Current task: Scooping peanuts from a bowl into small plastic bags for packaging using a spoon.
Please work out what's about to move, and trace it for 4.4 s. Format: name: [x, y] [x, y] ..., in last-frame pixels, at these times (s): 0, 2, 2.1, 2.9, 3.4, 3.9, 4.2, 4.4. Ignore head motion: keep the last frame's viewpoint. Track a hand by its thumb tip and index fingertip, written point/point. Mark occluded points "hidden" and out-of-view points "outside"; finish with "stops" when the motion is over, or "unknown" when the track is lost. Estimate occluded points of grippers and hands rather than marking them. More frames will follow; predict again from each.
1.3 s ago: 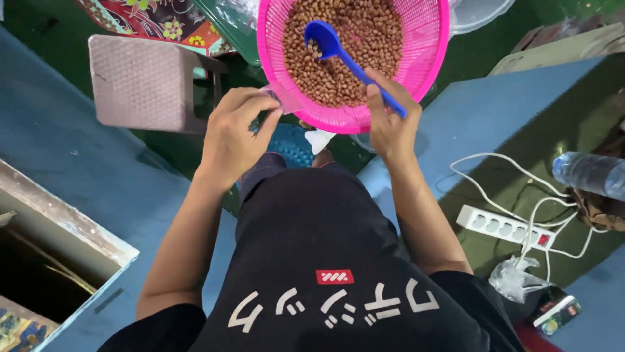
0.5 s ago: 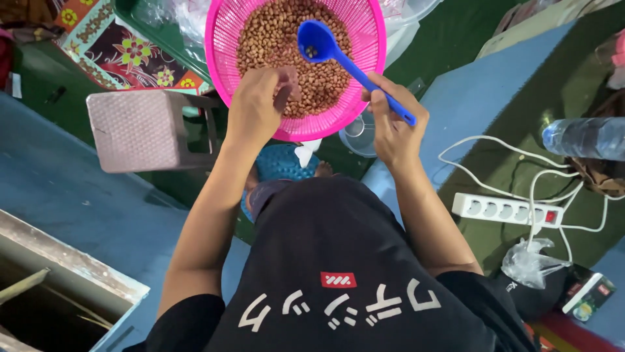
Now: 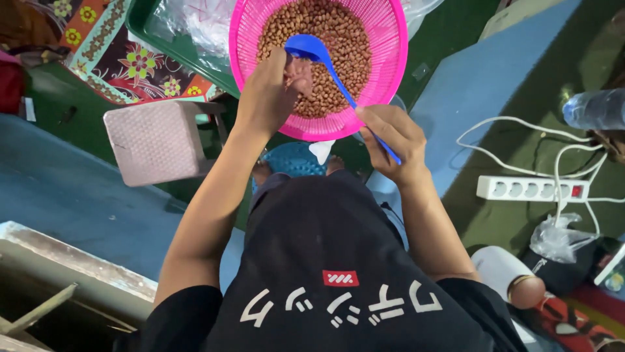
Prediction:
blue plastic spoon: [339, 84] [475, 67] [448, 97] [359, 265] [353, 254] [413, 224] [447, 207] [446, 191]
small clear plastic bag: hidden hidden hidden hidden hidden hidden [230, 75] [223, 87]
left hand: [298, 86]/[289, 73] [267, 168]/[264, 161] [253, 156]/[251, 150] [232, 63]/[230, 56] [233, 67]/[229, 54] [233, 72]/[232, 62] [226, 72]/[225, 61] [220, 86]/[215, 76]
right hand: [363, 127]/[360, 113] [452, 40]/[460, 13] [425, 74]/[433, 55] [337, 240]/[339, 244] [338, 236]/[336, 240] [386, 206]/[387, 207] [421, 181]/[422, 183] [413, 174]/[409, 171]

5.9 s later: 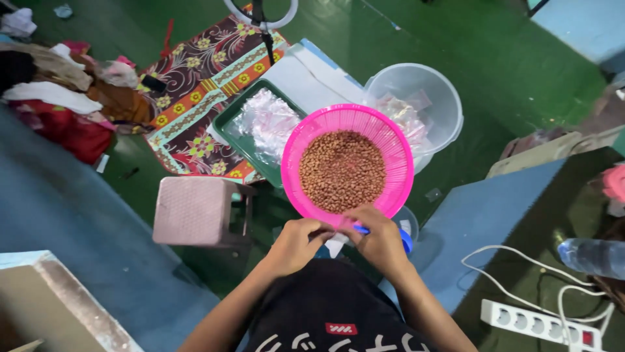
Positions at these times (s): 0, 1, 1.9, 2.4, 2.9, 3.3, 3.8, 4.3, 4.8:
blue plastic spoon: [381, 235] [357, 230] [387, 182] [365, 191] [381, 179] [388, 178] [397, 186] [393, 184] [365, 194]
small clear plastic bag: [330, 233] [310, 215] [329, 235] [325, 232] [319, 225] [315, 184] [329, 191] [332, 178] [334, 177]
left hand: [331, 236]/[331, 233] [309, 225]/[316, 221] [326, 239]/[326, 236] [321, 234]/[319, 231] [316, 225]/[313, 221] [315, 185]/[313, 183] [331, 193]/[328, 188] [331, 182]/[329, 181] [337, 178]/[327, 171]
right hand: [340, 231]/[345, 225] [321, 222]/[332, 226] [392, 194]/[388, 184] [368, 207]/[367, 195] [393, 196]/[387, 185] [403, 198]/[397, 185] [410, 205]/[403, 192] [410, 210]/[400, 195] [376, 226]/[373, 211]

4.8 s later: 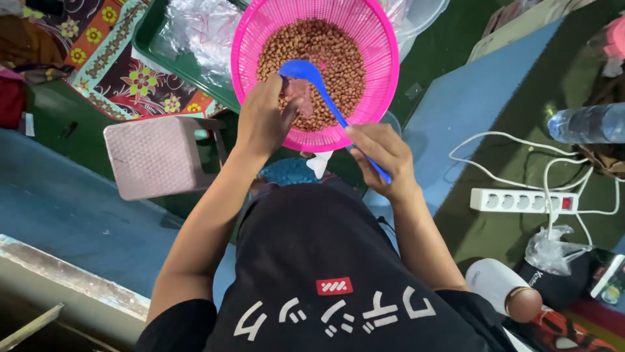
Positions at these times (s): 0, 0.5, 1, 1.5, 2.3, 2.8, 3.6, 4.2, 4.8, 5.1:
blue plastic spoon: [334, 110] [401, 146] [362, 168] [409, 130] [406, 123] [378, 219] [417, 148] [336, 162] [309, 160] [320, 168]
small clear plastic bag: [298, 97] [341, 149] [316, 174] hidden hidden hidden hidden hidden hidden hidden
small clear plastic bag: hidden hidden hidden hidden hidden hidden [177, 99] [273, 183] [259, 168] [276, 177]
left hand: [301, 98]/[287, 92] [331, 147]/[324, 145] [312, 185]/[307, 167] [259, 169]/[249, 139] [238, 133]/[235, 128] [215, 71]/[214, 73] [175, 111]/[167, 113] [249, 190]/[249, 188] [234, 173]/[235, 167] [266, 191]/[266, 159]
right hand: [353, 147]/[347, 129] [374, 146]/[375, 129] [337, 183]/[328, 173] [412, 122]/[412, 107] [395, 99]/[396, 94] [349, 201]/[352, 202] [382, 140]/[379, 132] [296, 178]/[295, 172] [276, 163]/[274, 156] [288, 170]/[284, 162]

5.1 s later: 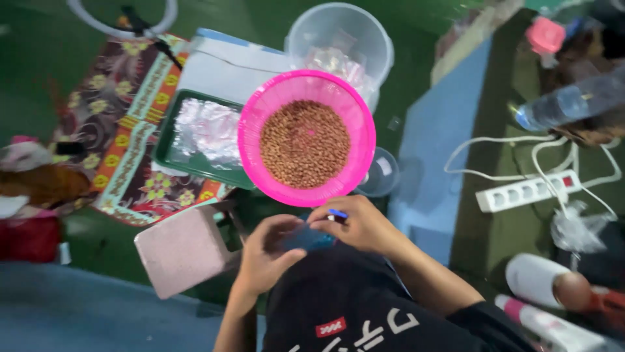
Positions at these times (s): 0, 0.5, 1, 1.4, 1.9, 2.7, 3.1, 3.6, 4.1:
blue plastic spoon: [344, 217] [348, 210] [315, 210] [323, 204] [331, 192] [319, 203] [327, 203] [350, 140] [322, 153]
small clear plastic bag: [308, 236] [312, 227] [294, 234] [294, 216] [293, 205] [276, 204] [283, 208] [250, 189] [258, 192]
left hand: [302, 251]/[293, 223] [305, 237]/[295, 212] [284, 236]/[284, 231] [286, 213]/[287, 210] [291, 211]/[284, 208] [273, 223]/[273, 211] [283, 233]/[291, 223] [256, 197]/[249, 189] [261, 198]/[256, 192]
right hand: [317, 227]/[312, 221] [324, 218]/[320, 213] [295, 226]/[296, 219] [295, 207]/[306, 200] [304, 199]/[301, 196] [290, 212]/[287, 204] [305, 222]/[300, 217] [380, 138]/[362, 130] [332, 158]/[326, 149]

